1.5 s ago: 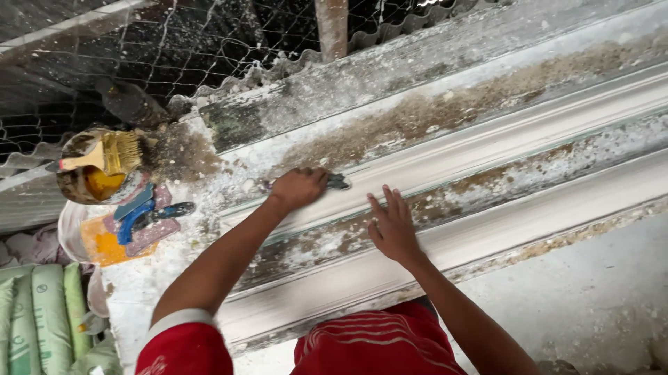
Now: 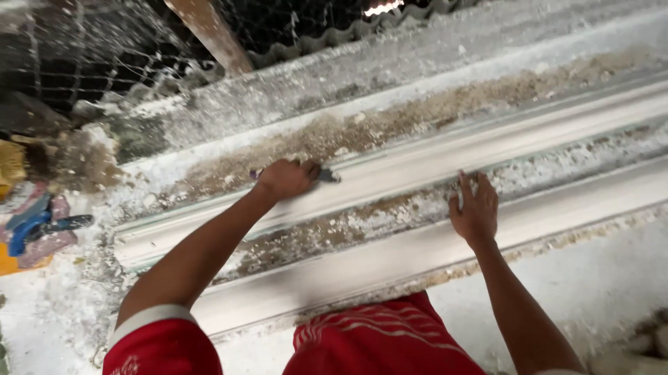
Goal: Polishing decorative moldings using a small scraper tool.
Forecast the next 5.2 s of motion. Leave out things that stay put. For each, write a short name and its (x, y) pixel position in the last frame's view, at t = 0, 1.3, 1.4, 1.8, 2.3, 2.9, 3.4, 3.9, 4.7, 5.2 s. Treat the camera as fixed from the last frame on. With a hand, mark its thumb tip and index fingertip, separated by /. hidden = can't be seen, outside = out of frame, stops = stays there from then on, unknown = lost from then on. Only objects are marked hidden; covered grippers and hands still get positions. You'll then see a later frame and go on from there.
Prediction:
small metal scraper with dark handle: (318, 174) (432, 143) (450, 137) (376, 161) (438, 144) (428, 141) (531, 108) (492, 129) (535, 111) (638, 87)
left hand: (311, 180)/(311, 165) (426, 149)/(423, 135) (452, 140)/(445, 131) (363, 166)/(367, 159) (437, 156)/(429, 143) (417, 147)/(426, 131) (518, 114)/(513, 109) (487, 134)/(486, 126) (529, 116)/(521, 108) (630, 89)/(622, 83)
right hand: (454, 195)/(462, 171) (564, 156)/(572, 134) (564, 156)/(570, 134) (568, 158)/(574, 136) (572, 160)/(584, 135) (570, 157)/(583, 137) (565, 157)/(576, 134) (656, 138)/(666, 115) outside outside

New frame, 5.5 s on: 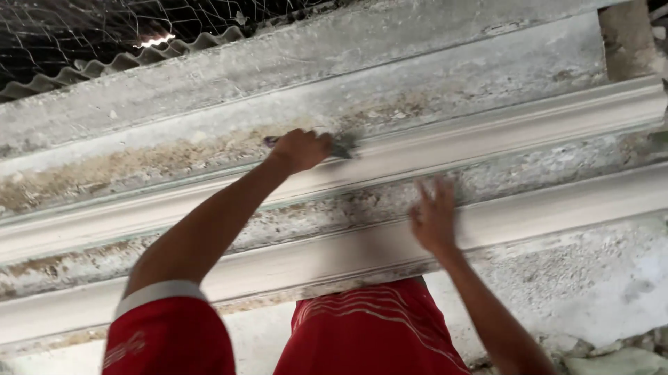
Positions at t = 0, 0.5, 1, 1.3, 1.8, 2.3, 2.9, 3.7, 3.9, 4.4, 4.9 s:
small metal scraper with dark handle: (335, 150) (358, 154) (347, 158) (397, 146) (424, 137) (476, 125) (525, 118) (545, 113) (555, 112) (566, 109) (576, 110)
left hand: (318, 154)/(322, 144) (339, 158)/(347, 151) (332, 161)/(337, 154) (379, 148)/(385, 138) (407, 141)/(412, 133) (458, 129)/(464, 120) (511, 122)/(508, 118) (531, 115)/(524, 113) (538, 116)/(534, 111) (549, 111)/(545, 106) (565, 110)/(562, 104)
right hand: (412, 207)/(420, 181) (473, 185)/(485, 159) (480, 194)/(491, 167) (478, 187)/(490, 162) (529, 176)/(540, 149) (597, 151)/(608, 128) (599, 155)/(613, 130) stops

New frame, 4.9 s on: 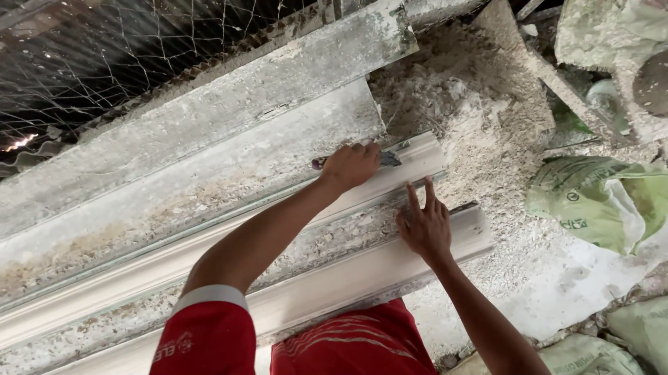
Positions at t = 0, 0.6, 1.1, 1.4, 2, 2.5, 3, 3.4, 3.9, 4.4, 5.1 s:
small metal scraper with dark handle: (383, 158) (403, 150) (417, 144) (423, 143) (346, 202) outside outside outside outside outside outside
left hand: (371, 161)/(370, 153) (390, 153)/(383, 151) (402, 148)/(397, 140) (405, 143)/(410, 126) (352, 212)/(347, 201) outside outside outside outside outside outside
right hand: (400, 211)/(410, 181) (400, 212)/(409, 182) (403, 210)/(412, 181) (402, 209)/(410, 181) (407, 192)/(410, 163) (328, 305)/(316, 289) outside outside outside outside outside

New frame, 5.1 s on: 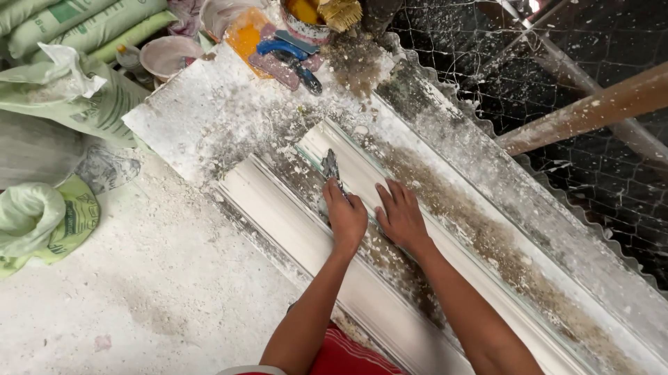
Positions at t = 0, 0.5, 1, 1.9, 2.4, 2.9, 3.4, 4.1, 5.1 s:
small metal scraper with dark handle: (334, 175) (328, 167) (332, 170) (319, 154) (312, 151) (319, 159) (300, 215) (290, 179) (285, 150)
left hand: (348, 194)/(333, 176) (344, 186)/(328, 171) (347, 189)/(331, 173) (333, 175)/(320, 159) (328, 169)/(315, 155) (328, 171)/(314, 156) (307, 230)/(292, 218) (274, 195)/(278, 177) (259, 150)/(273, 152)
right hand: (378, 209)/(379, 185) (378, 207)/(379, 184) (377, 207)/(380, 182) (378, 202)/(381, 180) (378, 203)/(380, 180) (377, 201)/(380, 178) (377, 204)/(380, 182) (380, 210)/(389, 186) (386, 270)/(409, 263)

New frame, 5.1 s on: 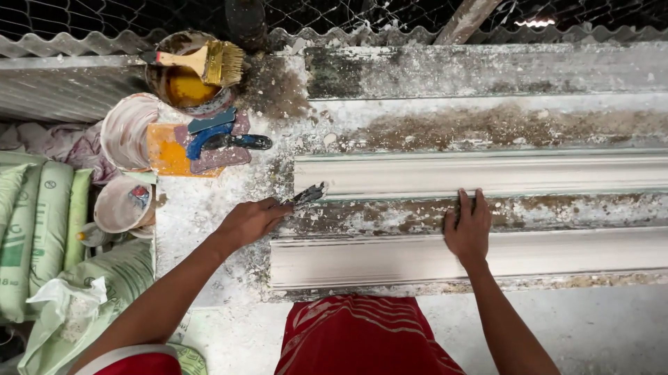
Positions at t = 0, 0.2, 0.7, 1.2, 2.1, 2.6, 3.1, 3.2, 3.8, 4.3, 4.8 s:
small metal scraper with dark handle: (299, 200) (294, 197) (325, 197) (330, 197) (334, 197) (350, 193) (374, 194) (372, 194) (377, 193) (384, 188) (403, 191)
left hand: (280, 219)/(291, 210) (274, 219)/(288, 209) (304, 218)/(316, 209) (304, 215)/(323, 204) (310, 216)/(329, 203) (328, 216)/(340, 204) (351, 211)/(364, 203) (350, 209)/(363, 201) (354, 211)/(366, 204) (362, 207)/(371, 200) (379, 208)/(390, 202)

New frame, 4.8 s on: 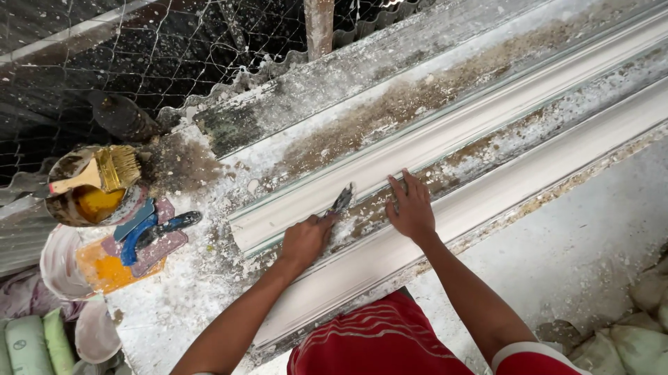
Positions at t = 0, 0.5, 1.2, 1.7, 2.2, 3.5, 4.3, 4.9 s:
small metal scraper with dark handle: (338, 205) (351, 198) (356, 195) (367, 193) (386, 177) (416, 166) (435, 159) (466, 143)
left hand: (326, 231)/(332, 220) (344, 220)/(348, 210) (349, 217)/(355, 208) (360, 213)/(366, 201) (377, 200)/(383, 189) (407, 189)/(414, 175) (433, 184)/(430, 170) (459, 166)/(461, 155)
right hand: (390, 200)/(391, 176) (388, 201)/(390, 175) (390, 199)/(403, 171) (400, 195)/(412, 169) (430, 183)/(437, 160) (523, 123)/(529, 102) (523, 123)/(537, 101) (523, 125)/(536, 103)

